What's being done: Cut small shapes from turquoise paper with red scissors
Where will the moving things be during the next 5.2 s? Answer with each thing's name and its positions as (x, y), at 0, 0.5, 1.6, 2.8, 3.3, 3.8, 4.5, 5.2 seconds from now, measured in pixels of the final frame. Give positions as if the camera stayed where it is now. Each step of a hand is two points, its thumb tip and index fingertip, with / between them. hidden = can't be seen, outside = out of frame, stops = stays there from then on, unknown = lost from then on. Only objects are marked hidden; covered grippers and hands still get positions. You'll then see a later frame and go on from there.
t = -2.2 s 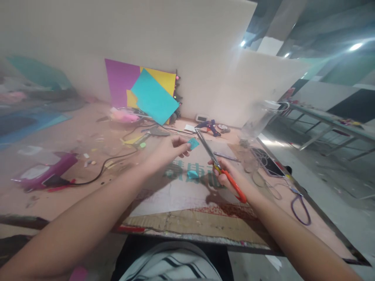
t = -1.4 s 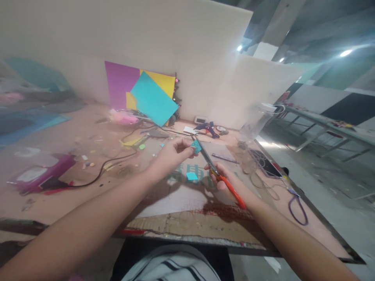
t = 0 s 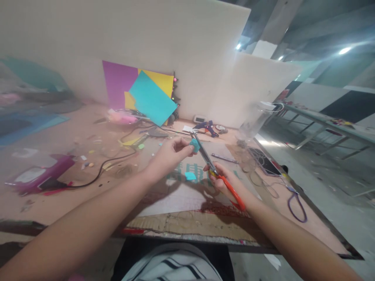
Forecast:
right hand: (207, 180)/(205, 173) (206, 181)/(205, 173) (205, 181)/(204, 175) (205, 180)/(205, 174) (219, 182)/(204, 175) (216, 182)/(210, 179) (214, 184)/(208, 178) (209, 184)/(206, 177)

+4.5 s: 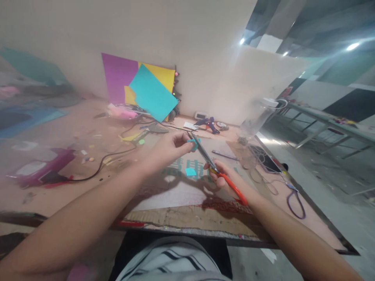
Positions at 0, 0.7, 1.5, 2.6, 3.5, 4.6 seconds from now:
right hand: (215, 180)/(208, 174) (210, 180)/(206, 173) (220, 179)/(205, 172) (218, 179)/(204, 171) (218, 178)/(205, 170) (207, 176)/(205, 170)

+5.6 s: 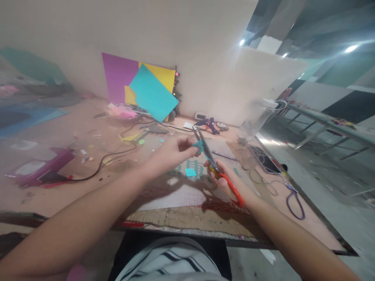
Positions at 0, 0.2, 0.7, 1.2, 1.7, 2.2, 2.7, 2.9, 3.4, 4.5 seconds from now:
left hand: (200, 149)/(196, 152) (201, 152)/(197, 154) (199, 147)/(195, 150) (198, 146)/(193, 148) (198, 147)/(193, 150) (200, 146)/(193, 150) (199, 146)/(193, 150) (199, 146)/(193, 149) (198, 143)/(191, 147) (198, 140)/(191, 145)
right hand: (219, 179)/(204, 169) (219, 179)/(204, 169) (217, 178)/(206, 170) (222, 180)/(205, 170) (220, 180)/(205, 169) (220, 179)/(205, 169) (213, 178)/(205, 169) stops

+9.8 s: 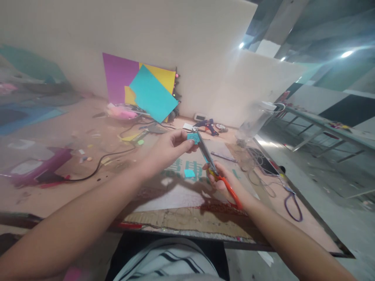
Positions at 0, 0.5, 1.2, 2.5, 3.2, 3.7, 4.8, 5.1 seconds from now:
left hand: (197, 140)/(191, 146) (198, 146)/(193, 150) (199, 144)/(193, 150) (198, 142)/(191, 148) (196, 141)/(191, 147) (195, 140)/(190, 147) (201, 147)/(196, 155) (202, 147)/(198, 155)

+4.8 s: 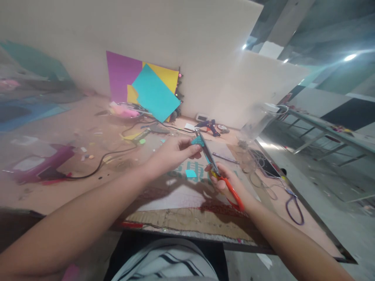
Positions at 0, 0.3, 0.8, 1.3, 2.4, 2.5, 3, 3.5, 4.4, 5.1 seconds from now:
left hand: (203, 148)/(199, 155) (205, 148)/(200, 155) (206, 147)/(200, 155) (202, 143)/(196, 152) (199, 139)/(192, 147) (198, 140)/(193, 147) (198, 142)/(193, 149) stops

